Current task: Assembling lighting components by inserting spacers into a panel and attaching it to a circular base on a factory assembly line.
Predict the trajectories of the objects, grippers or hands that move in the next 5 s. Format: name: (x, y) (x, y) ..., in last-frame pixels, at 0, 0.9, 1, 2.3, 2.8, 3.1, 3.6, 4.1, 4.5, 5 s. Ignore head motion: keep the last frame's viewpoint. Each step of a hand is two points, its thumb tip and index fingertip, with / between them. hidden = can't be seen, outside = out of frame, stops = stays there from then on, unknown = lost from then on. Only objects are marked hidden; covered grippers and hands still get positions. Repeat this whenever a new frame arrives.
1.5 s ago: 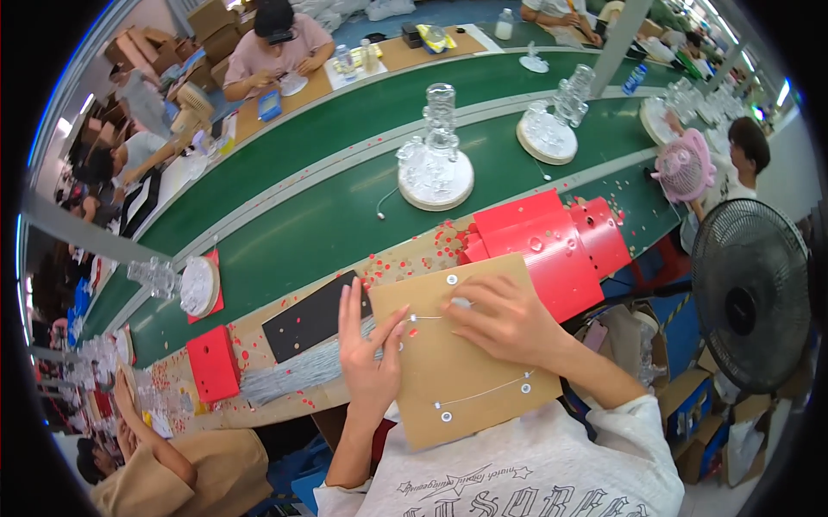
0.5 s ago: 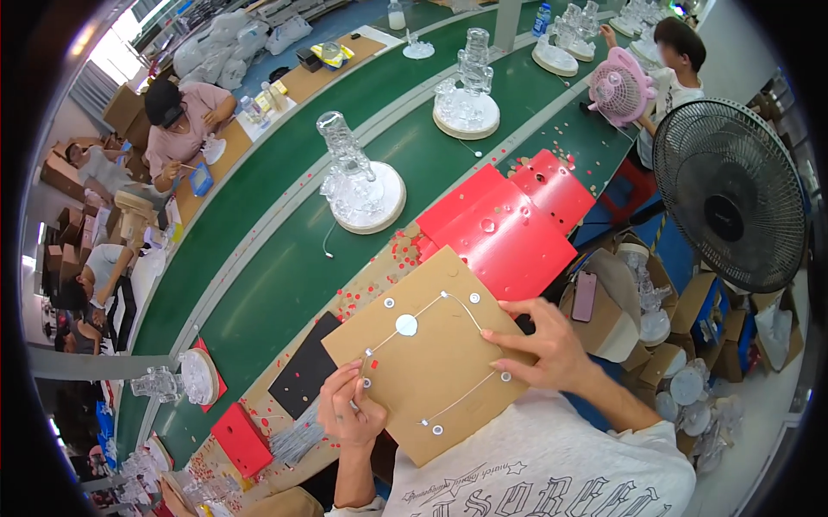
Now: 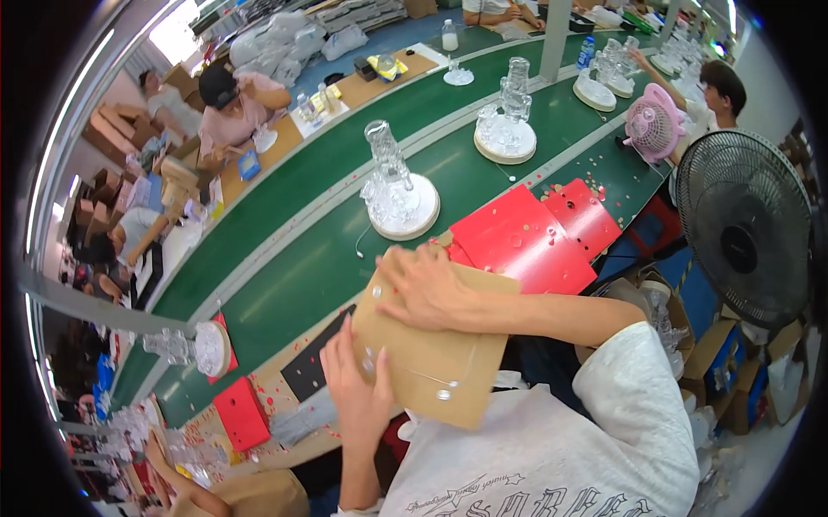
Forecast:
square tan and red panel: (430, 339) (462, 369) (463, 369) (488, 358) (483, 358) (478, 365) (478, 354) (486, 342) (493, 351) (494, 335)
thin silver wire tie: (471, 358) (512, 403) (513, 403) (522, 393) (523, 385) (529, 385) (528, 379) (539, 371) stops
left hand: (376, 355)/(355, 326) (431, 352)/(425, 351) (433, 352)/(427, 351) (442, 335)/(438, 335) (435, 337)/(428, 333) (451, 340)/(442, 337) (457, 340)/(446, 335) (452, 330)/(458, 302) (460, 335)/(469, 312) (465, 340)/(473, 314)
right hand: (383, 312)/(381, 264) (453, 320)/(443, 317) (455, 321)/(445, 318) (466, 325)/(459, 323) (456, 323)/(456, 317) (458, 319)/(454, 313) (455, 317)/(452, 309) (463, 315)/(470, 301) (469, 303)/(469, 278) (481, 298)/(449, 269)

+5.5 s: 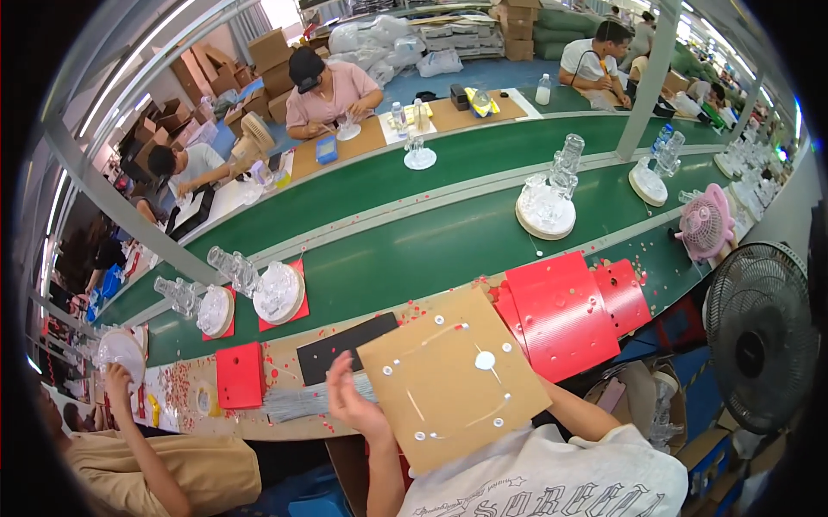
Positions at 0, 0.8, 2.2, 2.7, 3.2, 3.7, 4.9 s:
square tan and red panel: (452, 377) (444, 253) hidden (443, 258) stops
clear lamp with round white base: (549, 200) (549, 200) (428, 296) (388, 403) (470, 376) (490, 350) (441, 353)
left hand: (345, 374)/(346, 359) (359, 452)/(355, 444) (376, 345)/(403, 319) (341, 431)/(344, 412) (434, 419)/(439, 396) (428, 393)/(441, 368) (429, 391)/(439, 410)
right hand: (454, 388)/(437, 357) (435, 231)/(435, 228) (608, 294)/(609, 266) (478, 396)/(466, 375) (481, 426)/(475, 389) (491, 425)/(481, 382) (592, 327)/(610, 305)

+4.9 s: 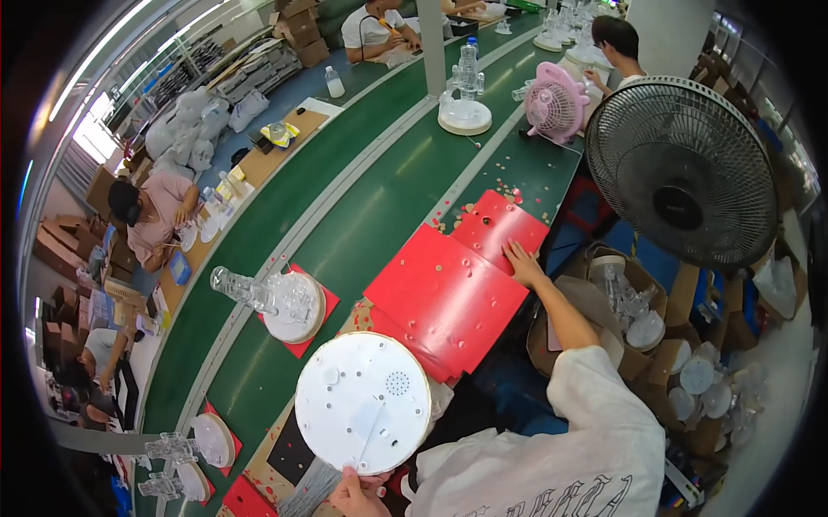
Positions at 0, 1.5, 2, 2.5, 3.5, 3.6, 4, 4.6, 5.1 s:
square tan and red panel: (446, 297) (383, 397) (384, 408) (395, 412) (388, 420) (382, 423) (383, 410) (391, 393) (396, 370)
left hand: (350, 466)/(372, 476) (374, 474)/(397, 468) (346, 444)/(300, 419) (354, 450)/(317, 419) (349, 465)/(317, 451) (392, 485)/(327, 459) (405, 476)/(345, 441) (408, 459)/(373, 423) (418, 425)/(400, 403)
right hand: (498, 278)/(504, 244) (457, 376)/(443, 338) (461, 387)/(444, 351) (406, 376)/(377, 337) (408, 372)/(396, 346) (442, 403)/(416, 379) (462, 412)/(433, 398) (462, 368)/(441, 365) (485, 478)/(478, 481)

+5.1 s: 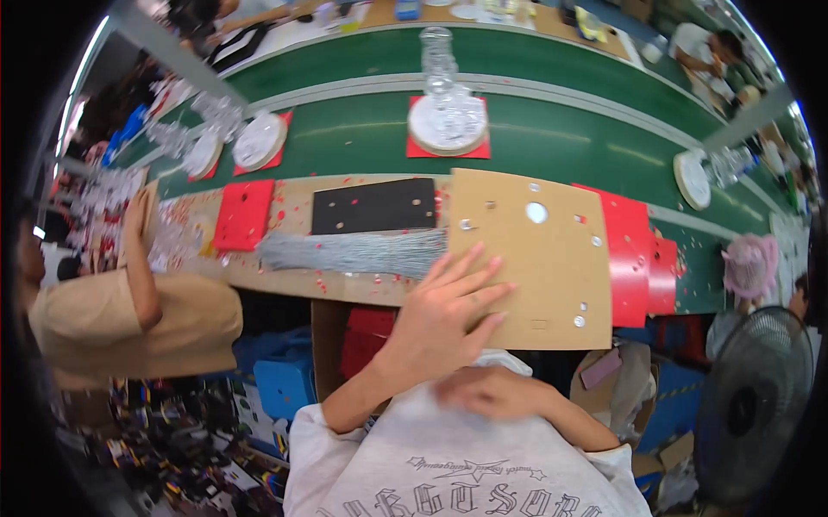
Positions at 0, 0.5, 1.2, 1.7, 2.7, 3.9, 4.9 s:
square tan and red panel: (530, 261) (517, 258) (521, 256) (521, 256) (518, 256) (509, 247) (510, 254)
left hand: (495, 317)/(509, 287) (506, 295)/(505, 267) (501, 286)/(505, 260) (502, 286)/(508, 261) (507, 351)/(542, 310) (497, 348)/(540, 300) (500, 333)/(521, 285)
right hand: (458, 406)/(448, 402) (405, 304)/(400, 296) (421, 279)/(419, 273) (419, 267)/(416, 262) (672, 299)/(659, 269) (578, 306)/(564, 290) (589, 310)/(589, 295)

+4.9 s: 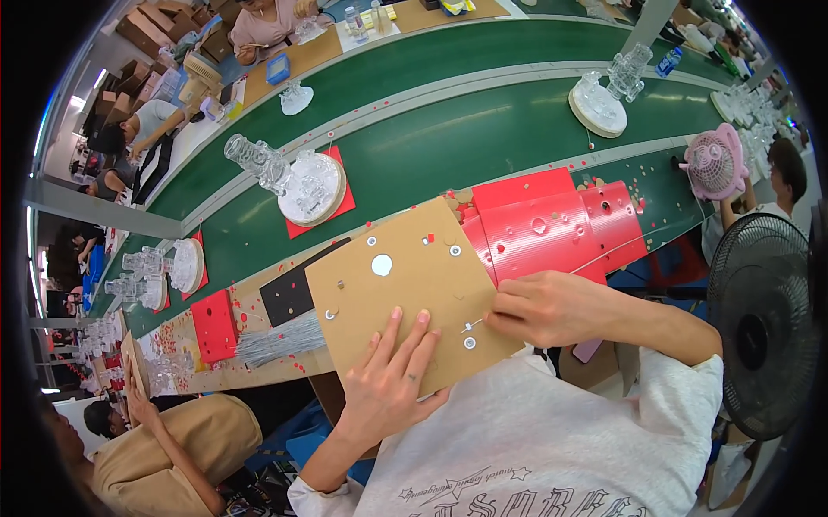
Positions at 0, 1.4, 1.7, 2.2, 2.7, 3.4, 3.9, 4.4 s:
square tan and red panel: (413, 301) (464, 311) (434, 291) (448, 295) (423, 301) (448, 297) (457, 303) (465, 307)
thin silver wire tie: (598, 258) (653, 292) (647, 277) (659, 278) (624, 284) (549, 296) (552, 312) (565, 312)
left hand: (436, 377)/(431, 331) (502, 424)/(492, 399) (459, 344)/(448, 328) (478, 338)/(484, 327) (434, 346)/(429, 344) (395, 346)/(391, 333) (423, 369)/(377, 308) (431, 371)/(383, 311)
right hand: (517, 324)/(509, 311) (493, 337)/(493, 329) (494, 331)/(493, 323) (485, 353)/(482, 316) (481, 377)/(468, 311) (461, 348)/(439, 342) (480, 366)/(442, 351) (485, 370)/(452, 357)

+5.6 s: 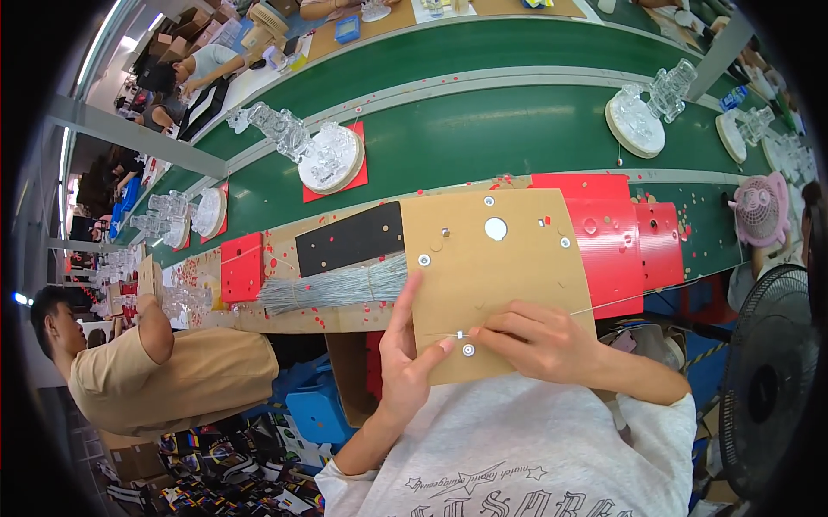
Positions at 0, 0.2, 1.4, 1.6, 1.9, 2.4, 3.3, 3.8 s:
square tan and red panel: (497, 284) (499, 286) (506, 292) stops
thin silver wire tie: (590, 310) (592, 311) (593, 321) (615, 306) (623, 301) (610, 314) stops
left hand: (449, 344)/(420, 273) (446, 346)/(445, 323) (452, 331)/(467, 272) (505, 342)/(542, 295) (507, 315)/(534, 277) (506, 305)/(532, 267) (510, 307)/(531, 264) (514, 308)/(534, 261)
right hand: (502, 345)/(482, 332) (508, 348)/(498, 328) (637, 287)/(633, 262) (708, 222)/(701, 193) (610, 210)/(600, 188) (575, 260)/(565, 255) (581, 260)/(571, 249) (579, 270)/(556, 251)

